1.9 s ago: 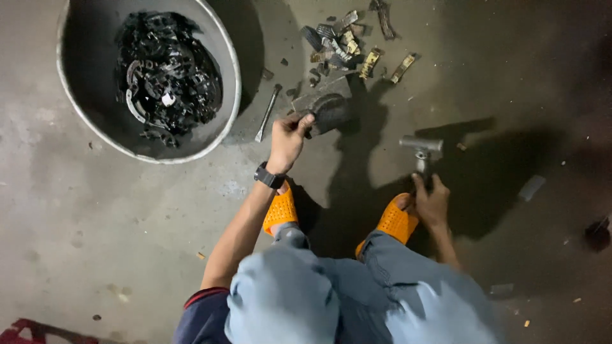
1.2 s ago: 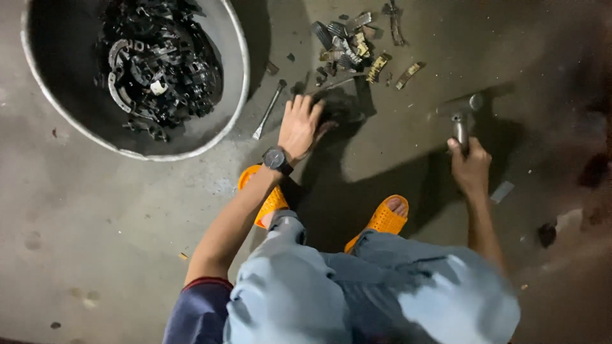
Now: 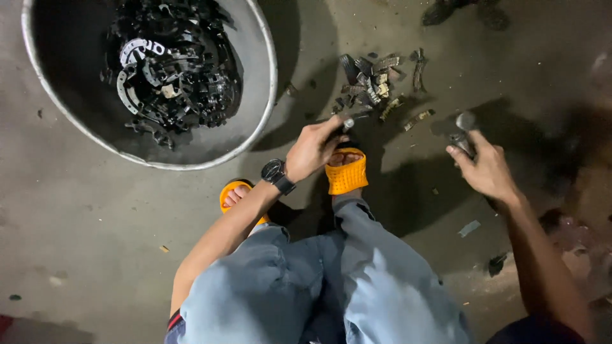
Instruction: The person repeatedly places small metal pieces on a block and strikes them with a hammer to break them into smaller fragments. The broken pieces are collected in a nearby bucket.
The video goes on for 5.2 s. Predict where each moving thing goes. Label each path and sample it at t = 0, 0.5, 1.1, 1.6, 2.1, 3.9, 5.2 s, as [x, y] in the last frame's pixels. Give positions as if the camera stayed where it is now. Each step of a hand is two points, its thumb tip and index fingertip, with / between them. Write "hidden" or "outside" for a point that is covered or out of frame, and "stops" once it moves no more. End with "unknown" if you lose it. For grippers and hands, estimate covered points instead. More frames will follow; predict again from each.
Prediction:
metal hammer: [464, 134] [438, 133] [428, 133] [431, 179] [400, 160] [391, 136] [445, 137]
thin steel chisel: [344, 127] [350, 132] [354, 135] [355, 150] [359, 147] [354, 144] [348, 133]
left hand: [338, 136]/[349, 121] [340, 142]/[354, 132] [343, 142]/[357, 132] [336, 155]/[357, 143] [349, 148]/[359, 144] [332, 147]/[351, 141] [329, 143]/[338, 143]
right hand: [452, 151]/[456, 143] [436, 154]/[437, 130] [425, 151]/[429, 132] [422, 182]/[434, 166] [404, 177]/[408, 167] [395, 160]/[394, 151] [422, 157]/[426, 167]

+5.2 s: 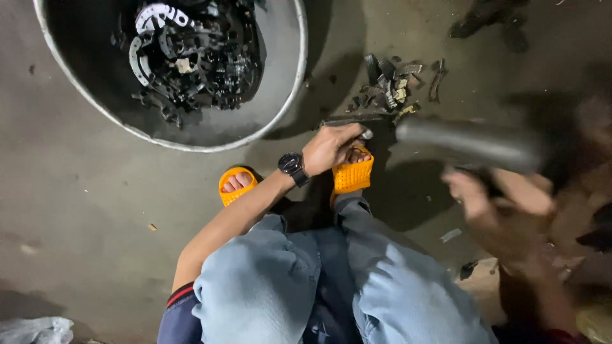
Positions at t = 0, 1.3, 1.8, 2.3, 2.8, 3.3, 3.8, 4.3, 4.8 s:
metal hammer: [471, 155] [468, 145] [488, 138] [495, 180] [407, 161] [431, 180] [447, 178] [454, 170] [475, 184]
thin steel chisel: [364, 135] [368, 133] [370, 132] [376, 144] [370, 149] [364, 154] [357, 136] [369, 131] [383, 143]
left hand: [343, 142]/[353, 143] [347, 145]/[369, 134] [347, 142]/[370, 130] [367, 146]/[368, 149] [354, 155]/[368, 147] [357, 152]/[372, 152] [352, 142]/[360, 140] [363, 140]/[374, 135] [380, 150]/[386, 143]
right hand: [445, 171]/[445, 180] [458, 164]/[457, 175] [469, 160]/[465, 161] [411, 168]/[423, 167] [410, 180]/[414, 166] [421, 195]/[433, 192] [437, 188]/[441, 183] [450, 183]/[454, 173] [455, 194]/[480, 174]

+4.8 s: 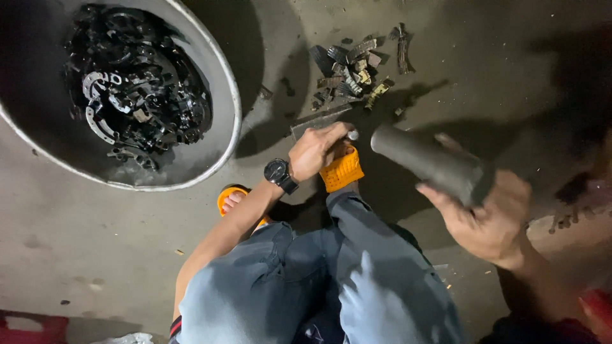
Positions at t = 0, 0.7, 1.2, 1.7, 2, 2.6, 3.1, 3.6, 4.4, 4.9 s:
metal hammer: [436, 170] [415, 157] [418, 155] [392, 130] [467, 96] [444, 132] [445, 152] [446, 104] [318, 182] [375, 216]
thin steel chisel: [350, 136] [353, 134] [354, 133] [344, 128] [340, 120] [351, 130] [356, 138] [310, 105] [266, 112] [266, 112]
wide dark curved brake shoe: [332, 139] [332, 139] [332, 139] [332, 139] [332, 139] [332, 139] [332, 139] [332, 139] [319, 129] [331, 130]
left hand: [350, 144]/[353, 135] [342, 143]/[356, 136] [348, 142]/[350, 136] [336, 135]/[338, 132] [326, 133]/[345, 121] [338, 139]/[354, 130] [340, 141]/[357, 135] [308, 118]/[309, 107] [314, 138]/[320, 133] [325, 144]/[329, 141]
right hand: [417, 185]/[439, 158] [411, 180]/[426, 164] [411, 177]/[426, 151] [402, 154]/[401, 137] [455, 123]/[452, 125] [439, 162]/[441, 156] [423, 170]/[433, 143] [429, 130]/[434, 140] [310, 196]/[322, 198] [366, 223]/[374, 221]

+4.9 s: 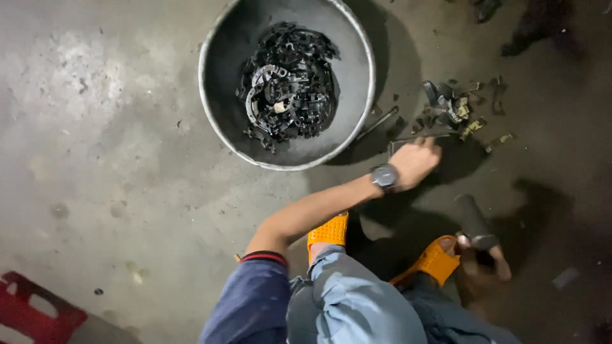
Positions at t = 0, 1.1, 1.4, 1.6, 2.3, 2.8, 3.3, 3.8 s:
metal hammer: [476, 232] [522, 230] [524, 228] [528, 225] [532, 227] [536, 228] [531, 191] [516, 180]
black curved metal piece: hidden outside [365, 52] [256, 63] hidden hidden hidden hidden
left hand: [425, 159]/[429, 157] outside [375, 63]/[367, 52] [274, 70]/[268, 56] outside outside [432, 157]/[424, 151] [417, 162]/[407, 155]
right hand: [465, 237]/[472, 239] [515, 230]/[521, 229] [518, 230]/[520, 228] [517, 231]/[521, 227] [524, 231]/[518, 233] [527, 233]/[532, 228] [515, 209]/[527, 198] [487, 211]/[487, 217]

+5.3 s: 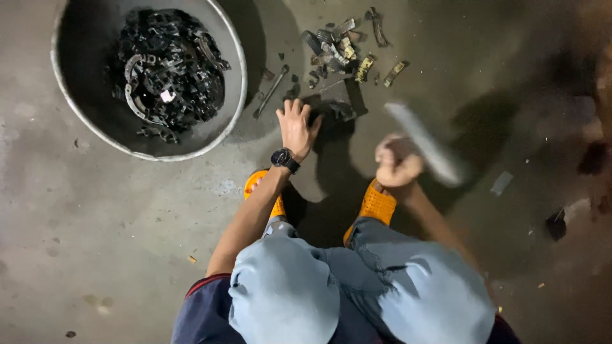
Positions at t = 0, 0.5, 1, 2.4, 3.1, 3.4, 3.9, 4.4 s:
metal hammer: [421, 145] [376, 121] [345, 120] [352, 112] [351, 92] [347, 104] [374, 121] [447, 156]
dark curved clutch shoe: [334, 111] [330, 113] [273, 149] [327, 112] [328, 114] [326, 114] [285, 142] hidden
left hand: [323, 120]/[309, 120] [323, 123]/[311, 118] [272, 167]/[270, 153] [324, 119]/[311, 119] [324, 122]/[311, 120] [323, 122]/[313, 121] [282, 151]/[271, 149] [264, 50]/[256, 30]
right hand: [387, 152]/[383, 151] [362, 140]/[375, 142] [353, 145]/[362, 153] [354, 142]/[367, 137] [361, 130]/[374, 120] [357, 138]/[367, 134] [375, 150]/[378, 163] [440, 179]/[440, 184]

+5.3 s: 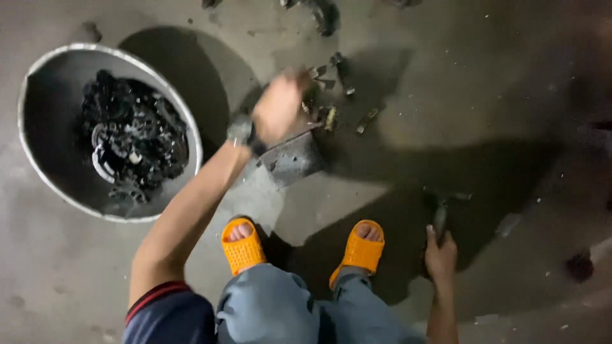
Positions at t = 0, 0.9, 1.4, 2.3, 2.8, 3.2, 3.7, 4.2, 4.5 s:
metal hammer: [443, 205] [341, 166] [351, 169] [332, 177] [338, 180] [343, 170] [339, 178] [326, 157] [351, 180]
grey curved clutch shoe: [306, 84] [293, 149] [287, 152] [285, 154] [286, 150] [281, 153] [295, 161] [298, 163] [287, 168]
left hand: [300, 95]/[303, 88] [302, 176]/[290, 168] [297, 175]/[285, 173] [299, 176]/[286, 176] [299, 174]/[287, 175] [292, 176]/[282, 174] [285, 172]/[277, 164] [294, 173]/[283, 168] [283, 190]/[282, 187]
right hand: [429, 227]/[431, 228] [333, 203]/[343, 211] [340, 202]/[350, 207] [327, 209]/[339, 210] [328, 206]/[339, 215] [333, 203]/[344, 205] [336, 214]/[345, 222] [333, 198]/[347, 202] [353, 217]/[355, 218]

